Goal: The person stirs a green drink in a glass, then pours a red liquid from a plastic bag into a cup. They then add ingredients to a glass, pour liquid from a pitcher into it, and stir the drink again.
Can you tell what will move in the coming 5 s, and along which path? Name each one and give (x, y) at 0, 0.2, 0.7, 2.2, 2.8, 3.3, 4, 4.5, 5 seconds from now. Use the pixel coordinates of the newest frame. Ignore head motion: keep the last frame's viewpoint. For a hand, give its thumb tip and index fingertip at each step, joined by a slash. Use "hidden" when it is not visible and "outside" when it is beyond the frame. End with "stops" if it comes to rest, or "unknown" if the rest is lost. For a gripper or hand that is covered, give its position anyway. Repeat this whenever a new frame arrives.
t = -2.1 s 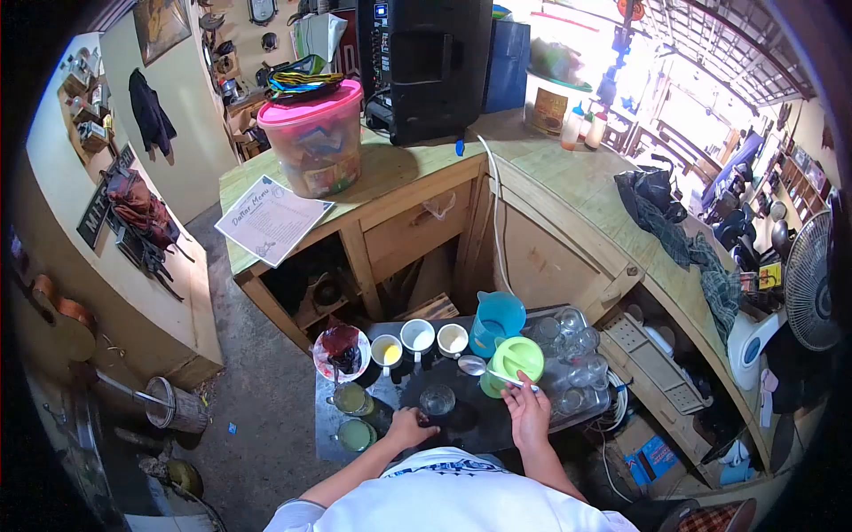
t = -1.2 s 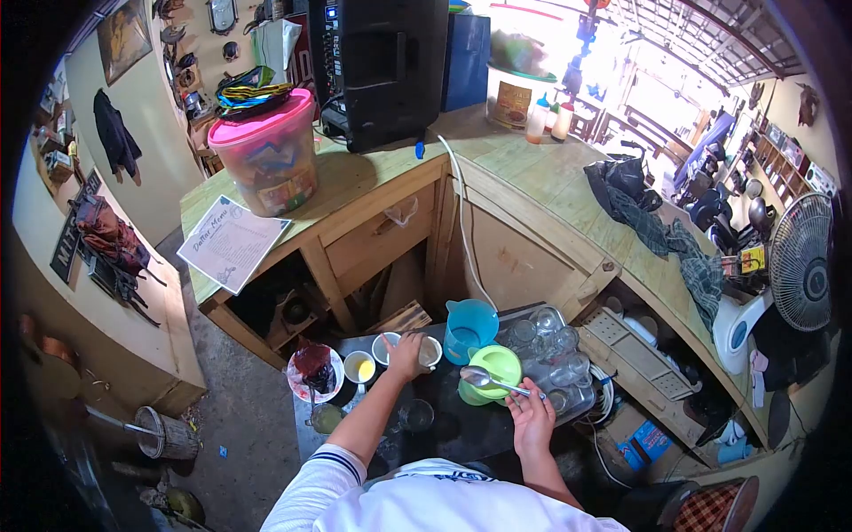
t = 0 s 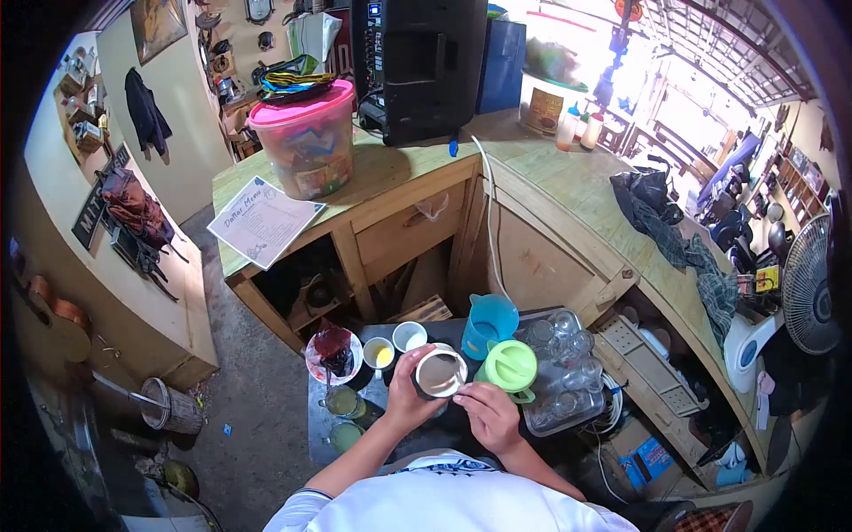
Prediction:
metal spoon: (458, 379) (457, 383) (459, 391) (448, 400) (490, 389) (494, 468) (483, 446) (479, 396) (442, 411)
white mug with beige powder: (439, 372) (441, 375) (442, 383) (391, 378) (402, 386) (441, 451) (435, 426) (402, 380) (368, 363)
left hand: (453, 391)/(421, 353) (456, 392)/(422, 355) (458, 399)/(418, 360) (401, 391)/(371, 357) (421, 400)/(361, 366) (475, 473)/(319, 489) (468, 443)/(325, 443) (426, 398)/(354, 356) (389, 375)/(332, 333)
right hand: (468, 405)/(463, 398) (467, 410)/(460, 405) (471, 412)/(466, 411) (467, 411)/(463, 406) (526, 389)/(517, 386) (529, 519)/(538, 517) (519, 478)/(540, 448) (515, 418)/(527, 382) (448, 422)/(443, 415)

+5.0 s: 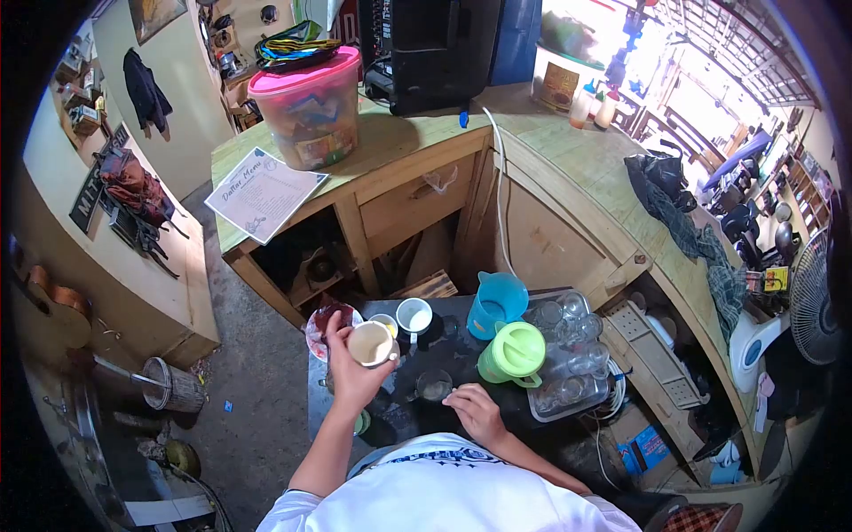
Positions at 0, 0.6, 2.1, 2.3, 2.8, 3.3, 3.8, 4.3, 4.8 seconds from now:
metal spoon: (447, 396) (495, 399) (406, 378) (409, 381) (414, 382) stops
white mug with beige powder: (371, 344) (458, 316) (453, 327) stops
green lidded pitcher: (513, 354) (513, 354) (513, 355) (511, 359) (500, 390) (490, 406) (487, 413) (483, 412) hidden
left hand: (393, 358)/(333, 312) (461, 332)/(456, 290) (412, 382)/(420, 394) (416, 387)/(425, 398) (421, 388)/(427, 399) (429, 391)/(435, 402) (425, 390)/(430, 386) (424, 391)/(430, 402) (424, 390)/(429, 403)
right hand: (453, 407)/(448, 400) (530, 399)/(530, 396) (519, 362)/(550, 351) (517, 366)/(542, 353) (510, 395)/(519, 379) (498, 406)/(517, 379) (484, 422)/(506, 375) (475, 418)/(502, 370) unknown

